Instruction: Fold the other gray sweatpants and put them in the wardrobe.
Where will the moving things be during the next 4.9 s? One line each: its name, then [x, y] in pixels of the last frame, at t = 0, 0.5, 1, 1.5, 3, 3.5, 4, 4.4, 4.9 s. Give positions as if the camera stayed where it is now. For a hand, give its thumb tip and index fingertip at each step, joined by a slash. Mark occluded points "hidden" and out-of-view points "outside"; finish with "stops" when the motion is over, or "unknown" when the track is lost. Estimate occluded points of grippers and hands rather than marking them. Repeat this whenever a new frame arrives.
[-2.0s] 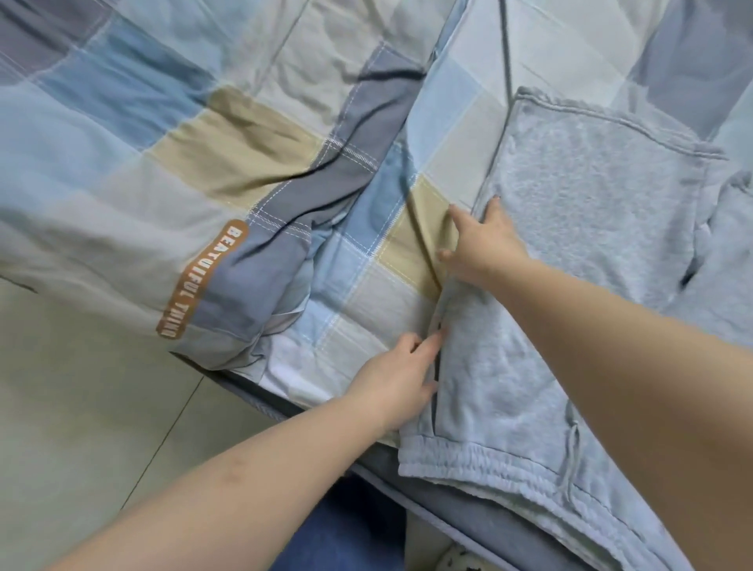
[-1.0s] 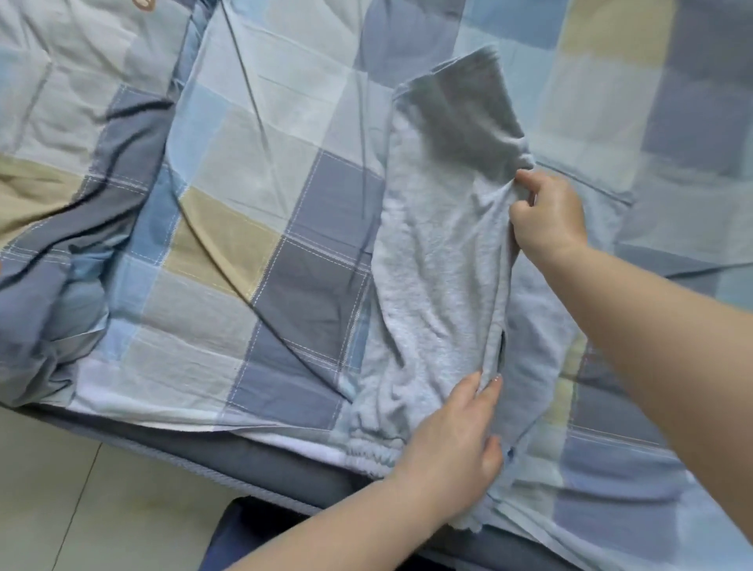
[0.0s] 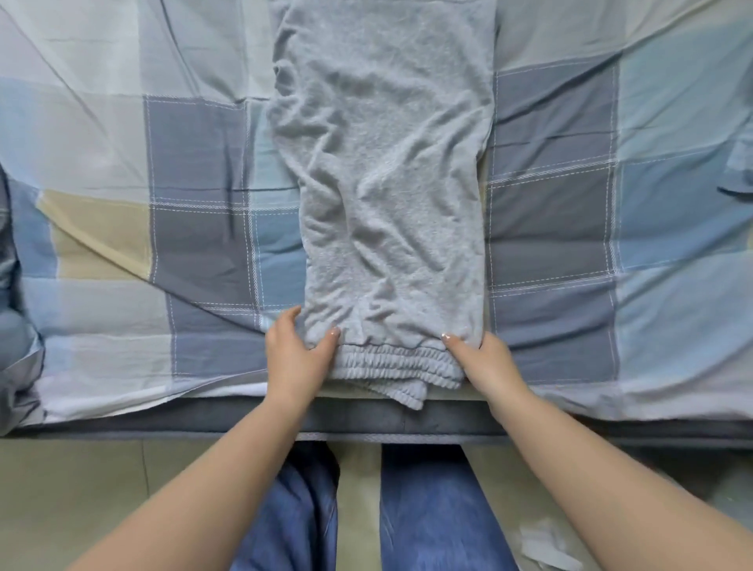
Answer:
gray sweatpants: [388, 188] [388, 201] [382, 234] [375, 238] [379, 131] [380, 128] [386, 136] [385, 135] [390, 174]
left hand: [334, 330]/[305, 309] [344, 394]/[324, 333] [306, 435]/[306, 424] [304, 405]/[305, 371] [286, 218]/[288, 208] [362, 147]/[360, 91] [350, 138]/[305, 91] [309, 109]/[288, 125] [264, 111]/[269, 117]
right hand: [442, 332]/[447, 334] [424, 353]/[423, 361] [418, 392]/[425, 387] [449, 358]/[462, 334] [463, 210]/[477, 194] [398, 135]/[404, 80] [419, 134]/[452, 73] [452, 110]/[463, 117] [514, 119]/[525, 122]

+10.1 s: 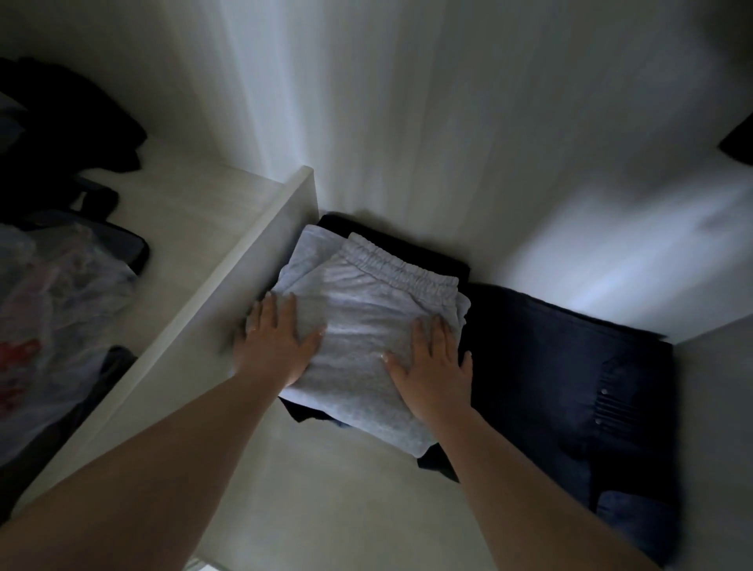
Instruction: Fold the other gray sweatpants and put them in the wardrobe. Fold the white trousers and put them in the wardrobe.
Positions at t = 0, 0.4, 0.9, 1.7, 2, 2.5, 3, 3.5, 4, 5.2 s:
left hand: [321, 325]/[287, 293] [247, 297]/[254, 294] unknown
right hand: [386, 351]/[420, 316] [361, 312]/[351, 305] outside unknown

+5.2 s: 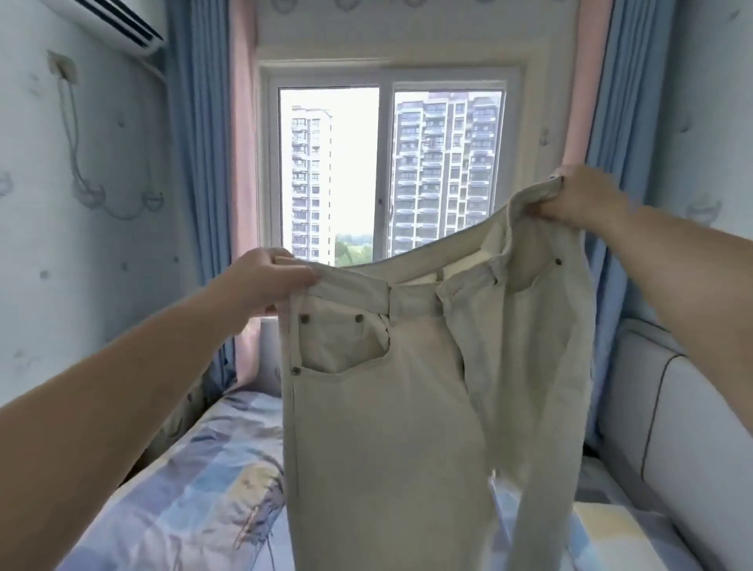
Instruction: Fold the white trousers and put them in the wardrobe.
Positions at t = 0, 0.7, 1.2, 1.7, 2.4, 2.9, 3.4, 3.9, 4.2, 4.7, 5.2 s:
white trousers: [429, 424] outside outside outside outside outside outside outside outside outside outside
left hand: [320, 275]/[309, 273] [129, 523]/[104, 536] outside outside outside outside outside outside outside outside outside
right hand: [525, 208]/[546, 206] [338, 370]/[331, 373] [158, 447]/[159, 448] outside/[63, 558] outside outside outside outside outside outside outside

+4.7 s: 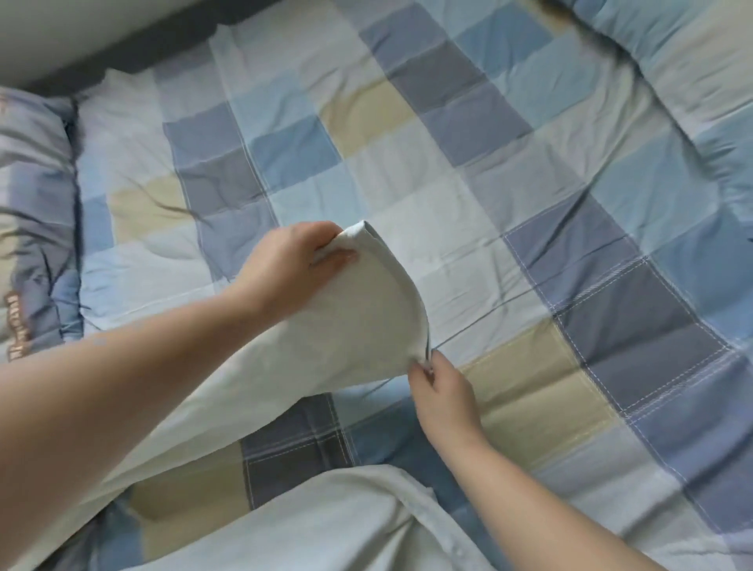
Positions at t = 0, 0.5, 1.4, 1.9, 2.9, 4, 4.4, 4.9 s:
white trousers: [235, 394] [323, 342] [219, 425] [304, 484] [214, 550] outside outside outside
left hand: [347, 252]/[333, 264] [386, 210]/[376, 204] [490, 480]/[476, 472] [485, 401]/[471, 401] [355, 466]/[361, 447] outside outside outside
right hand: [413, 363]/[419, 384] [450, 328]/[450, 351] outside/[468, 543] [545, 555]/[555, 533] outside outside outside outside

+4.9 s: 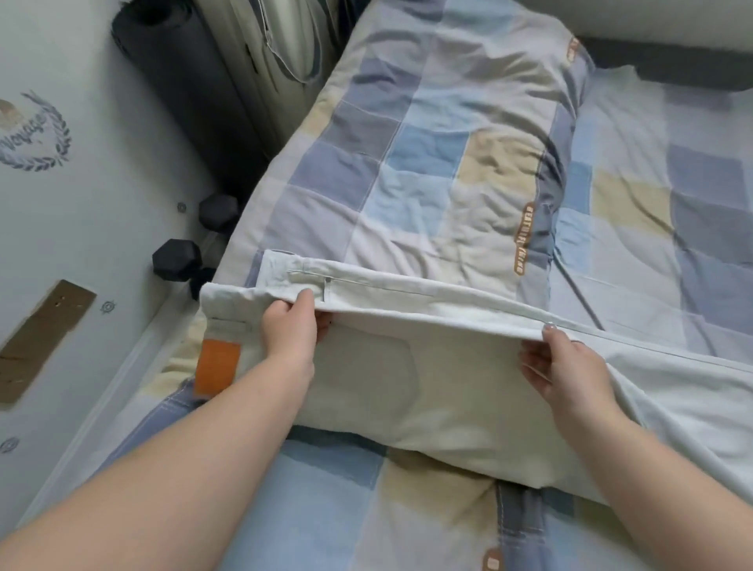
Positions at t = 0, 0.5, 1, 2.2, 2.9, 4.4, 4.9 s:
white trousers: [494, 383] [472, 358] [506, 373] outside outside [724, 454] [656, 429]
left hand: [308, 295]/[314, 302] [345, 261]/[341, 259] [426, 321]/[432, 315] outside outside [668, 538]/[680, 529] [564, 538]/[585, 536]
right hand: [545, 329]/[534, 338] [498, 293]/[492, 294] [541, 327]/[531, 321] outside outside outside [555, 472]/[553, 480]

